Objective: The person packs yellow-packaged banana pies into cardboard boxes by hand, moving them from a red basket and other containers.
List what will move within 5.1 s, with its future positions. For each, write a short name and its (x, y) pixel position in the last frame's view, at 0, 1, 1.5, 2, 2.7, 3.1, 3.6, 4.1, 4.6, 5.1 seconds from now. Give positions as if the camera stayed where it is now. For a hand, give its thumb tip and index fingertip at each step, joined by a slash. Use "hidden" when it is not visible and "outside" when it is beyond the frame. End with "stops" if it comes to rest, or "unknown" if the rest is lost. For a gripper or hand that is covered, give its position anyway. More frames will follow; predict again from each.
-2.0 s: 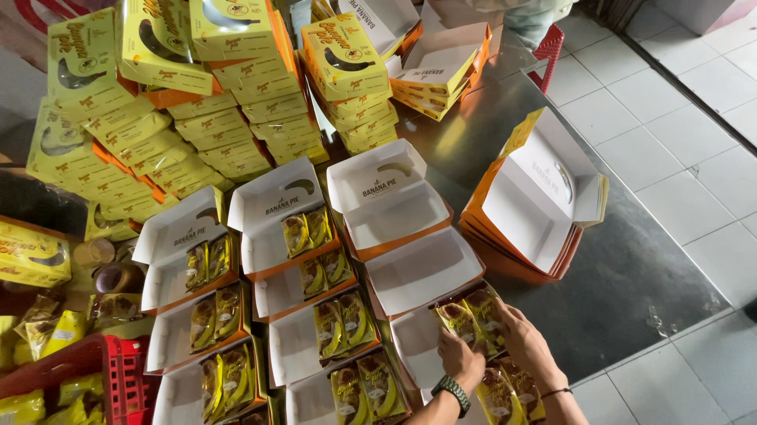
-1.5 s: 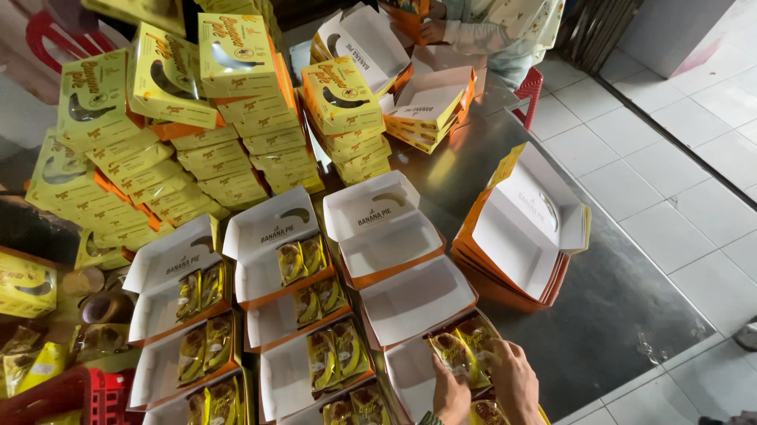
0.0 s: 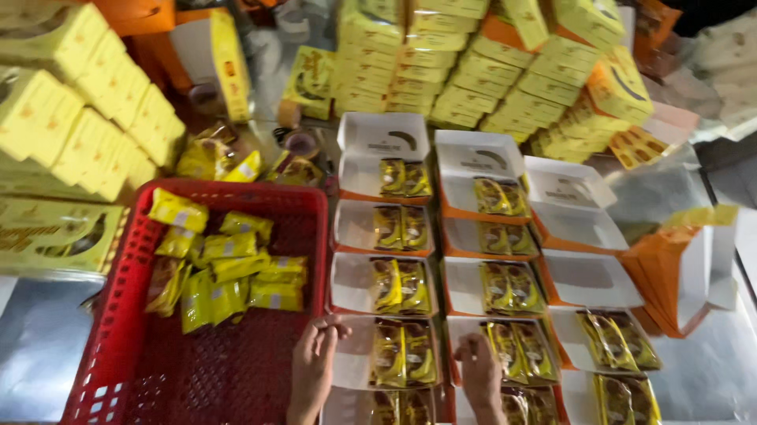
stack of yellow banana pie packets: hidden (238, 289) (214, 310) (248, 313) (194, 361) (191, 370) (186, 373) (174, 392) (224, 386) (199, 402)
yellow banana pie packet: hidden hidden hidden hidden (267, 288) (264, 282) (256, 303) (73, 329) outside hidden
small bunch of yellow pie packets: hidden hidden hidden hidden hidden hidden (253, 347) (253, 347) (253, 347) (266, 338)
left hand: (336, 333)/(343, 325) (253, 317)/(225, 298) (219, 341)/(217, 308) (247, 339)/(246, 322) (186, 367)/(185, 353) (181, 377)/(180, 365) (175, 378)/(178, 372) (166, 385)/(177, 385) (226, 392)/(229, 388) (196, 414)/(198, 402)
right hand: (467, 344)/(466, 344) (254, 283)/(243, 244) (284, 302)/(283, 304) (286, 332)/(284, 329) (278, 301)/(266, 277) (259, 287)/(257, 284) (262, 300)/(262, 306) (84, 326)/(90, 327) outside (273, 348)/(281, 314)

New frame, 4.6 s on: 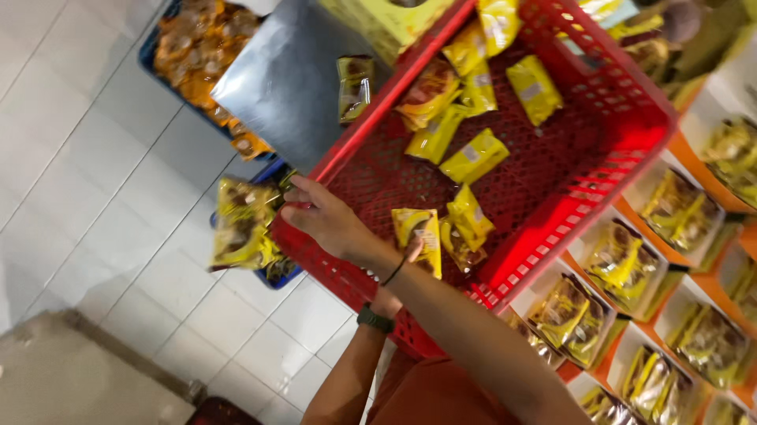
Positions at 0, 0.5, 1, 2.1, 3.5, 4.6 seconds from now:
stack of yellow banana pie packets: (418, 240) (399, 239) (416, 231) (473, 244) outside outside
small bunch of yellow pie packets: (466, 228) (465, 221) (470, 230) (507, 245) outside outside
left hand: (425, 251)/(413, 240) (393, 249)/(389, 235) (405, 232)/(392, 225) (462, 251)/(444, 229) outside outside
right hand: (292, 219)/(295, 180) (462, 231)/(485, 206) (469, 242)/(468, 226) (499, 253)/(503, 243) outside outside

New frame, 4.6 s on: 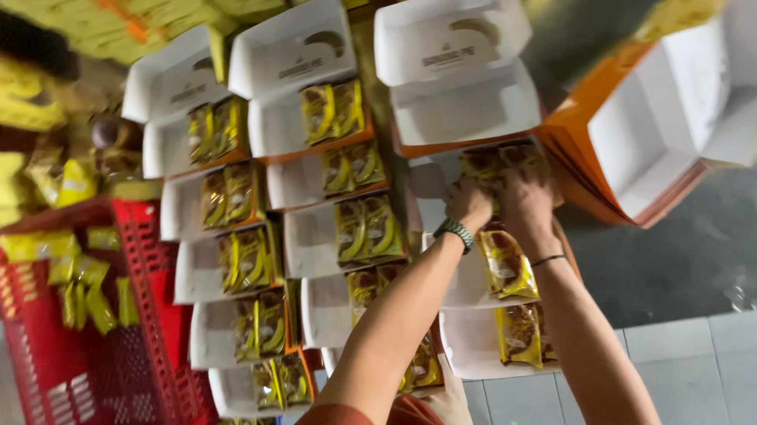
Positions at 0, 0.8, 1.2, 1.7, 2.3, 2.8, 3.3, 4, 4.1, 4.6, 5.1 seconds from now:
stack of yellow banana pie packets: (485, 168) (304, 260) hidden hidden hidden hidden hidden hidden hidden hidden hidden
thick bunch of yellow pie packets: (74, 290) (74, 290) (68, 287) (78, 285) (103, 353) (65, 388) (88, 377) (38, 396) (38, 400) (67, 380) (92, 391)
yellow banana pie packet: (109, 293) (109, 293) (109, 293) (128, 286) (76, 330) (71, 342) (71, 342) (115, 320) (110, 320) (54, 350) hidden
yellow banana pie packet: (127, 301) (127, 301) (127, 301) (127, 301) (127, 301) (151, 287) (47, 335) (131, 318) (126, 314) (73, 349) hidden
left hand: (471, 192)/(469, 191) (86, 333)/(76, 329) (92, 297)/(91, 298) (96, 295)/(102, 296) (113, 366)/(124, 357) (62, 385)/(94, 368) (85, 380)/(115, 368) (27, 390)/(73, 378) (26, 394)/(75, 384) (67, 382)/(93, 370) (79, 408)/(97, 382)
right hand: (503, 192)/(508, 179) (254, 322)/(247, 324) (115, 330)/(109, 329) (143, 302)/(147, 282) (111, 323)/(106, 311) (162, 294)/(150, 278) (40, 336)/(51, 330) (140, 331)/(143, 335) (134, 333)/(133, 336) (65, 368)/(81, 341) (76, 261)/(83, 244)

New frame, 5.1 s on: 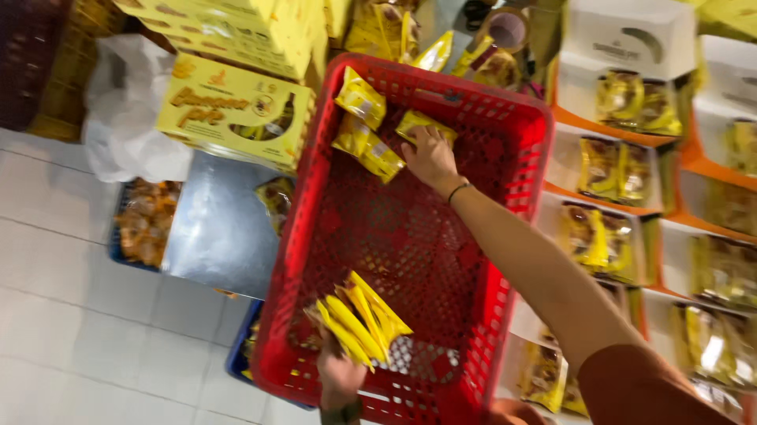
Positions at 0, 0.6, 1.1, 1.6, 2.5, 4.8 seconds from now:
thick bunch of yellow pie packets: (361, 321) (358, 331) (348, 345) (357, 343) (343, 360) (731, 379)
yellow banana pie packet: (380, 157) (387, 218) (393, 220) (405, 235) (390, 273) outside
yellow banana pie packet: (426, 129) (425, 135) (414, 166) (392, 219) (384, 242) outside
left hand: (325, 334)/(342, 308) (327, 353)/(343, 328) (312, 368)/(318, 342) (325, 367)/(341, 337) (309, 385)/(309, 347) (721, 378)/(725, 370)
right hand: (395, 156)/(401, 140) (419, 196)/(409, 191) (419, 174)/(409, 169) (397, 231)/(402, 224) (376, 247)/(397, 230) outside

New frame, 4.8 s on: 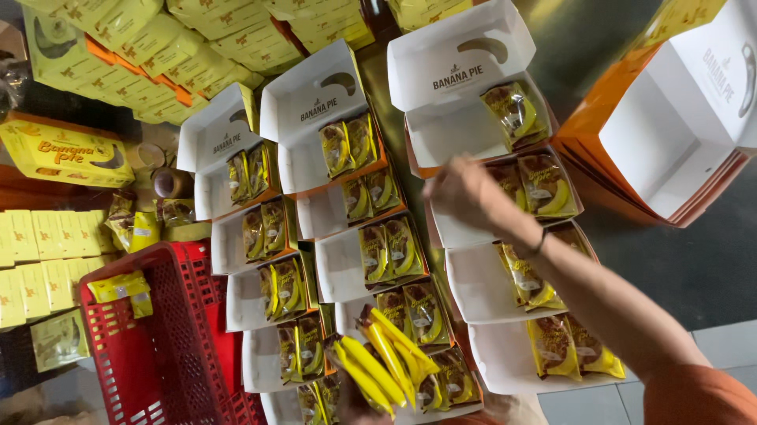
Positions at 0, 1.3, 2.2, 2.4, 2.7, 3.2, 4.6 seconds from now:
thick bunch of yellow pie packets: (381, 360) (369, 372) (377, 366) (385, 370) (397, 363) (393, 368) (497, 402)
yellow banana pie packet: (516, 114) (486, 111) (485, 121) stops
open orange and white cardboard box: (668, 124) (668, 124) (692, 13) outside (728, 10) outside (735, 235)
left hand: (351, 371)/(367, 357) (346, 375)/(375, 354) (357, 367)/(380, 343) (364, 375)/(380, 344) (378, 365)/(400, 333) (375, 374)/(393, 343) (506, 408)/(513, 396)
right hand: (433, 201)/(444, 197) (483, 139)/(491, 108) (684, 122)/(676, 127) (748, 89)/outside (734, 138)/(723, 106) (738, 82)/(747, 69) (639, 360)/(616, 313)

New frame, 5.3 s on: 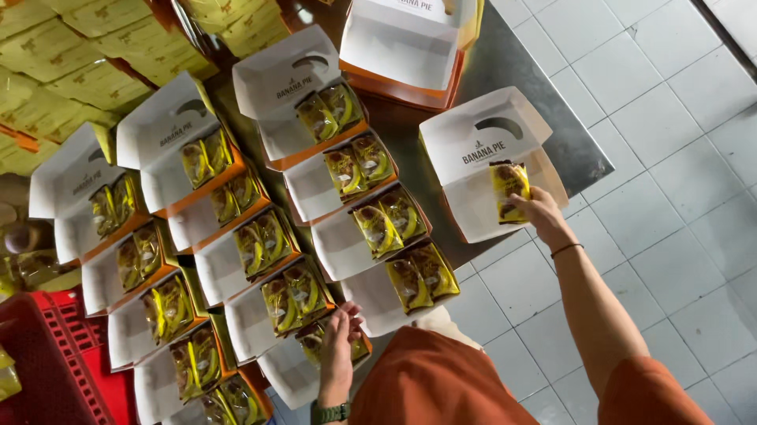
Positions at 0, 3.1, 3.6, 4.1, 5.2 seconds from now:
pair of yellow banana pie packets: hidden outside outside (84, 412) outside
left hand: (344, 319)/(354, 308) outside/(10, 364) (16, 361)/(24, 366) (101, 408)/(112, 390) outside/(78, 407)

